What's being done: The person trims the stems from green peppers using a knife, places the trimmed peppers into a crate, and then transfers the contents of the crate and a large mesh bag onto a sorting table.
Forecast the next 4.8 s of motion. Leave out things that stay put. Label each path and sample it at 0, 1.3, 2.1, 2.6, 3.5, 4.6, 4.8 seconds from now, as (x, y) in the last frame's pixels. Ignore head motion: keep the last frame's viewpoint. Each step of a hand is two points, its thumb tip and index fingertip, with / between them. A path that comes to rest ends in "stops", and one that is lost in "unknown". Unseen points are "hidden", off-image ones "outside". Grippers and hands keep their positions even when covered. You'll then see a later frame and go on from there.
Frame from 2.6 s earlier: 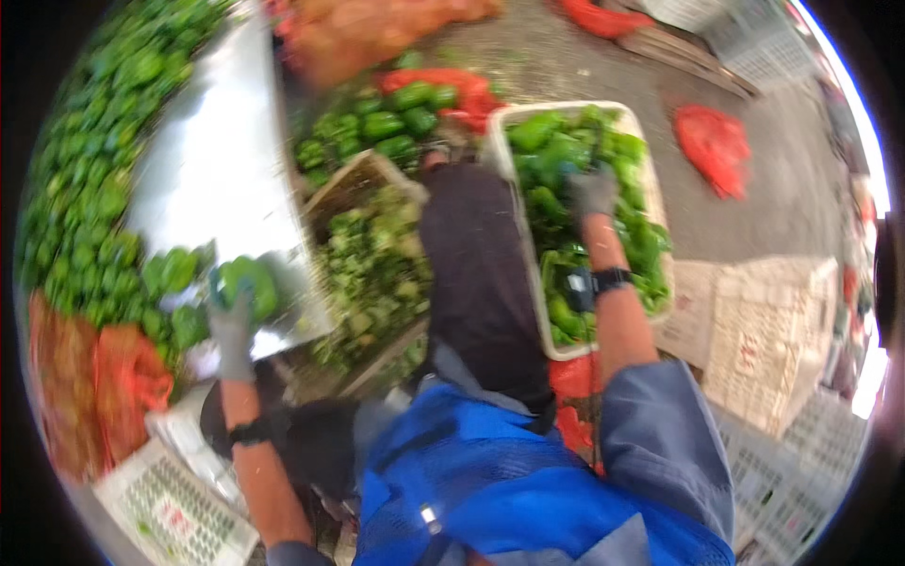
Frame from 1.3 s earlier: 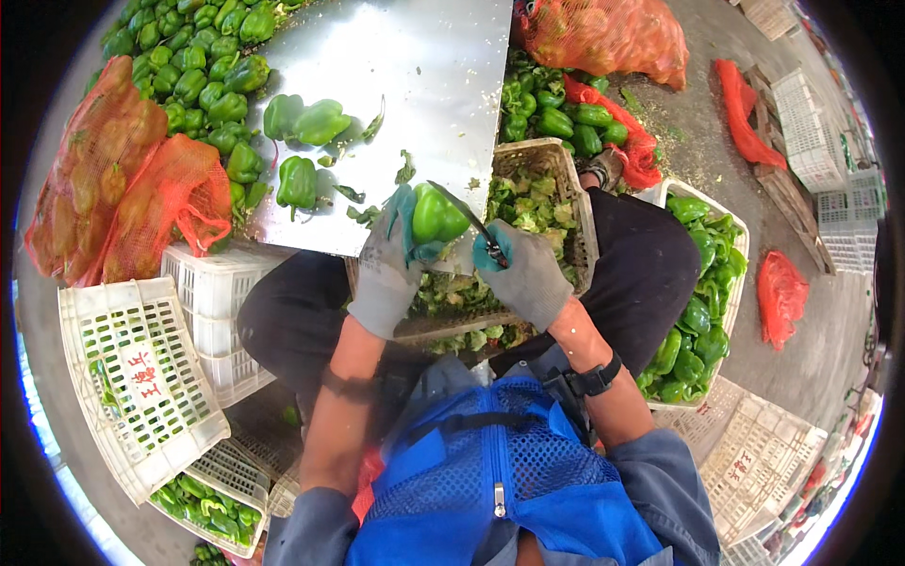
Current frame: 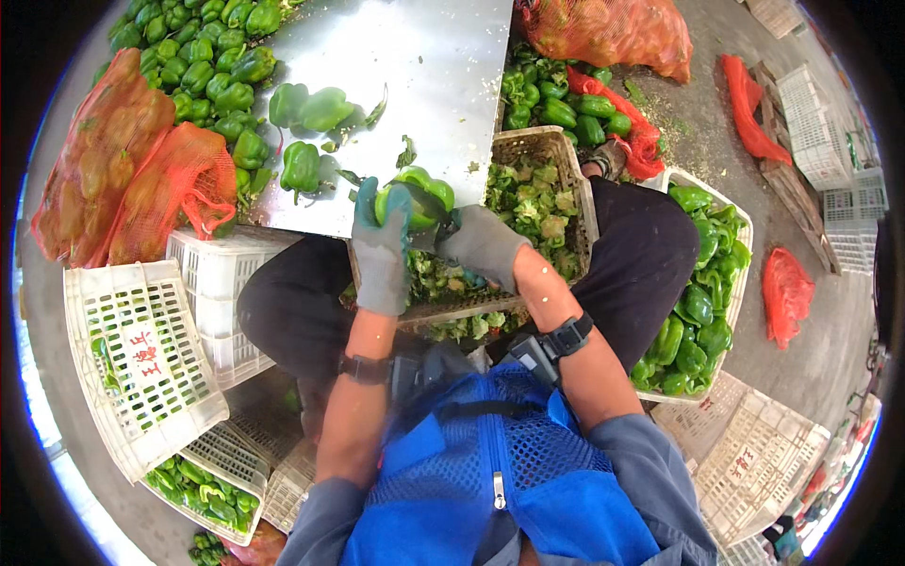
curved knife: (436, 226) (431, 256) (506, 240) (765, 248) hidden (619, 213) (598, 224)
large green bell pepper: (414, 198) (412, 255) (445, 256) (725, 219) hidden hidden hidden
green pepper half: hidden (444, 152) (444, 152) (420, 146) (436, 189) (547, 238) (528, 255)
left hand: (398, 195)/(378, 178) (356, 225)/(419, 202) (388, 208)/(376, 181) (404, 161)/(385, 132) (437, 199)/(412, 170) (459, 268)/(454, 217) (452, 262)/(462, 226)
right hand: (440, 235)/(451, 241) (439, 301)/(445, 285) (484, 262)/(476, 265) (746, 248)/(747, 234) (526, 226)/(551, 192) (579, 238)/(581, 225) (565, 243)/(561, 224)

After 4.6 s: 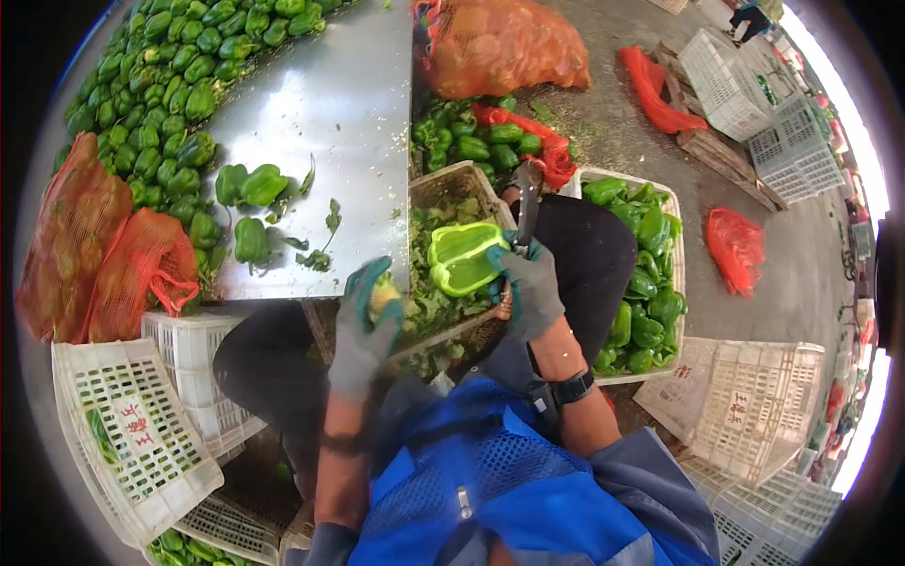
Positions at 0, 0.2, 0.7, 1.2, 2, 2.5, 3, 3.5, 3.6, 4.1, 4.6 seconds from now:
curved knife: (526, 219) (507, 233) (440, 253) (484, 241) (591, 185) (688, 277) (650, 247) (407, 261) (400, 263) (378, 251) (367, 279)
green pepper half: (467, 259) (451, 276) (423, 280) (414, 286) (526, 198) (652, 283) (644, 280) (634, 278) stops
green bell pepper: (252, 241) (252, 241) (252, 241) (252, 241) (236, 243) (263, 231) (349, 262) (363, 261) (366, 260) (365, 258) (354, 274)
left hand: (395, 302)/(382, 259) (386, 297)/(392, 266) (423, 310)/(414, 269) (399, 316)/(390, 272) (233, 244)/(216, 216) (276, 242)/(262, 213) (338, 269)/(345, 239) (379, 275)/(343, 241) (379, 277)/(346, 244) (368, 298)/(335, 257) (342, 276)/(347, 269)
right hand: (495, 251)/(496, 240) (480, 257)/(476, 244) (432, 285)/(451, 284) (457, 267)/(459, 267) (555, 210)/(564, 188) (666, 284)/(671, 281) (612, 265)/(617, 256) (408, 296)/(412, 282) (403, 292)/(409, 282) (391, 282)/(396, 273) (387, 302)/(391, 293)

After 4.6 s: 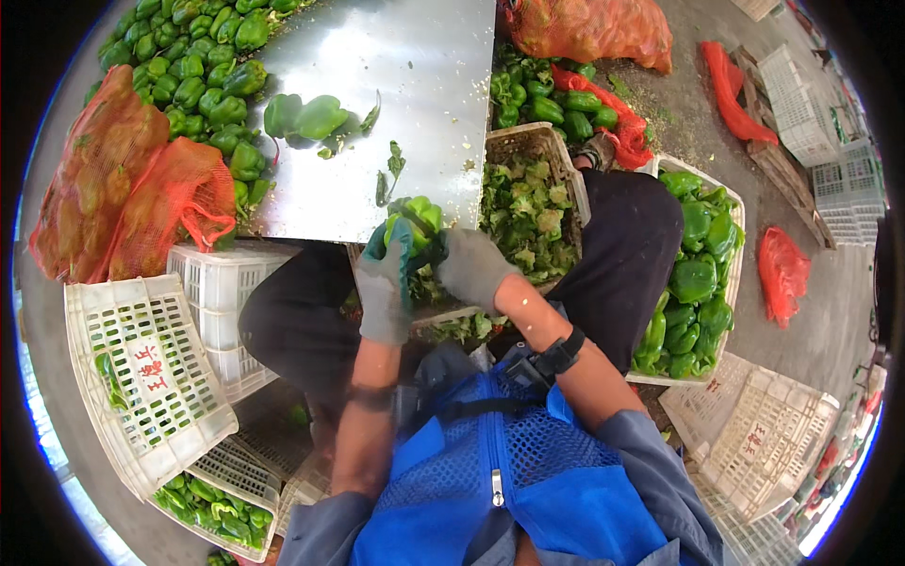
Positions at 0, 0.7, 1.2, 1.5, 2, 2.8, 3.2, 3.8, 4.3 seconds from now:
curved knife: (426, 231) (423, 210) (419, 188) (419, 167) (438, 176) (474, 192) (728, 253) (716, 294) (554, 209)
green bell pepper: (413, 224) (368, 242) (382, 257) (372, 272) (389, 274) (451, 212) (700, 240) hidden hidden
green pepper half: hidden (417, 192) (415, 197) (432, 168) (443, 151) (443, 151) (437, 134) (484, 172) (518, 229)
left hand: (401, 225)/(406, 218) (330, 240)/(372, 217) (345, 250)/(391, 228) (330, 258)/(388, 237) (363, 267)/(389, 251) (369, 192)/(360, 168) (403, 152)/(396, 123) (461, 192)/(445, 166) (499, 262)/(484, 222)
right hand: (445, 259)/(450, 249) (414, 235)/(420, 246) (411, 239)/(428, 221) (425, 210)/(443, 187) (391, 294)/(405, 281) (461, 231)/(466, 229) (690, 262)/(698, 252) (687, 294)/(693, 289) (527, 242)/(544, 227)

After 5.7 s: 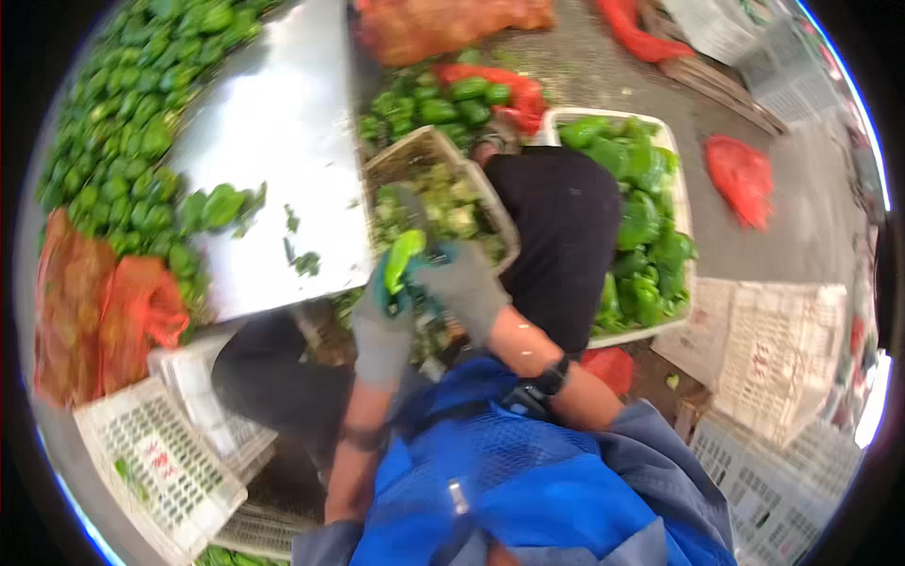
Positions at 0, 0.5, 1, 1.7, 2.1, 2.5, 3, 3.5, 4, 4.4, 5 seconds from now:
curved knife: (421, 226) (427, 268) (551, 206) (663, 131) (670, 116) (678, 96) (337, 210) (293, 260) (309, 287) (291, 274) (279, 267)
green pepper half: (403, 259) (336, 269) (520, 242) (641, 143) hidden hidden hidden hidden hidden hidden hidden
green bell pepper: (222, 207) (222, 207) (222, 207) (222, 207) (222, 207) (218, 210) (260, 263) (272, 267) (270, 279) (257, 302) (262, 311)
green pepper half: hidden hidden hidden hidden hidden hidden hidden hidden hidden (277, 260) (254, 261)
left hand: (404, 282)/(391, 251) (340, 293)/(331, 265) (478, 266)/(490, 221) (367, 266)/(368, 238) (299, 285)/(283, 256) (235, 225)/(203, 192) (286, 264)/(246, 253) (298, 276)/(252, 268) (275, 274)/(251, 278) (247, 305)/(252, 287) (243, 322)/(253, 291)
right hand: (414, 270)/(423, 271) (414, 288)/(420, 264) (523, 233)/(523, 214) (649, 137)/(651, 131) (652, 134)/(668, 140) (671, 113)/(671, 103) (352, 245)/(352, 229) (308, 286)/(316, 267) (319, 299)/(314, 279) (303, 296)/(309, 295) (279, 284)/(290, 270)

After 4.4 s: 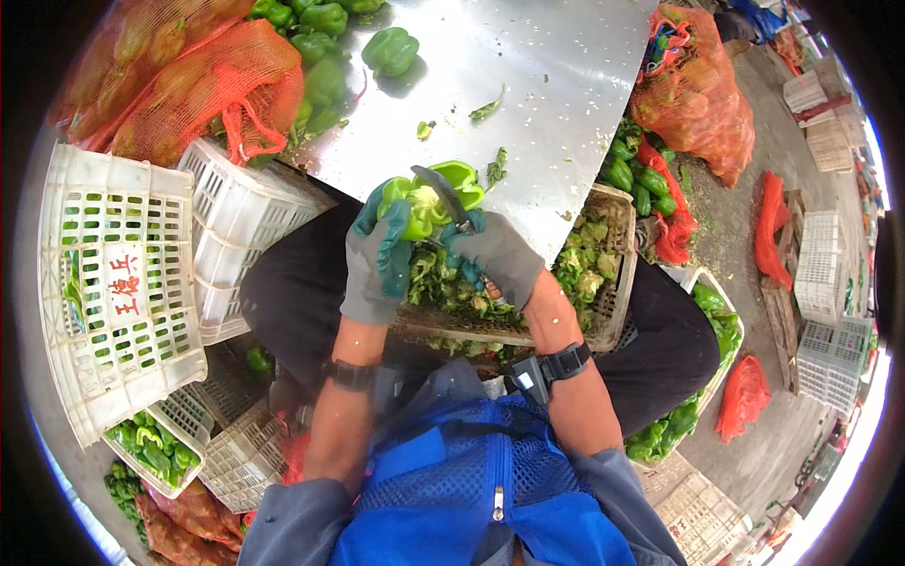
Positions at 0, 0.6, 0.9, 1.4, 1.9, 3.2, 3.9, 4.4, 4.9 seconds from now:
curved knife: (454, 208) (467, 200) (433, 209) (468, 247) (558, 188) (724, 446) (614, 327) (567, 393) (562, 319)
green bell pepper: (410, 208) (402, 219) (424, 229) (425, 240) (456, 256) (711, 414) hidden hidden hidden
green pepper half: (457, 185) (449, 169) (443, 168) (443, 168) (443, 168) (430, 176) (576, 355) (566, 359) (545, 331)
left hand: (396, 201)/(405, 182) (364, 206)/(404, 188) (390, 221)/(427, 204) (389, 223)/(426, 209) (428, 233)/(465, 224) (431, 191)/(434, 161) (562, 369)/(578, 328) (505, 315)/(492, 268) (527, 345)/(535, 307)
right hand: (450, 241)/(452, 242) (454, 216)/(472, 213) (437, 241)/(446, 222) (452, 250)/(463, 234) (525, 217)/(543, 200) (713, 433)/(718, 426) (594, 344)/(579, 333) (559, 392)/(578, 380) (542, 351)/(557, 340)

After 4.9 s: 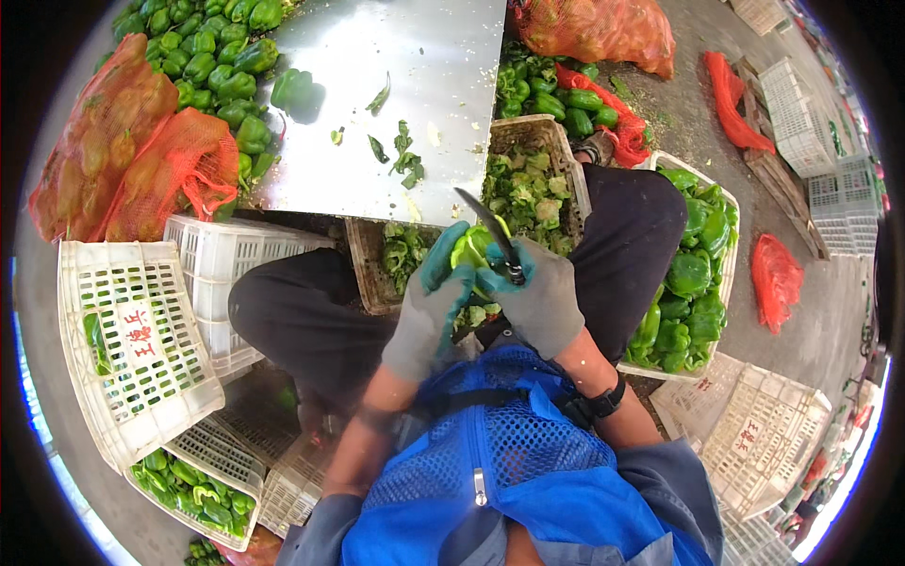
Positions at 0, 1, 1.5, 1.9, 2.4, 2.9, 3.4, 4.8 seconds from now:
curved knife: (498, 238) (474, 249) (606, 190) (595, 185) (643, 158) (727, 276) (496, 153) (440, 163)
green pepper half: (481, 252) (451, 253) (564, 192) (557, 185) (605, 170) hidden hidden hidden
green leaf scraps: (403, 158) (403, 158) (425, 162) hidden hidden hidden hidden hidden
left hand: (468, 270)/(471, 238) (405, 231)/(413, 220) (435, 120)/(423, 99) (497, 270)/(503, 247) (447, 271)/(447, 249) (452, 279)/(455, 254) (486, 289)/(489, 267) (439, 254)/(438, 223)
right hand: (492, 274)/(502, 259) (481, 277)/(477, 251) (588, 200)/(580, 196) (570, 188)/(571, 178) (618, 180)/(628, 167) (713, 280)/(720, 287) (513, 194)/(512, 162) (661, 222)/(668, 212)

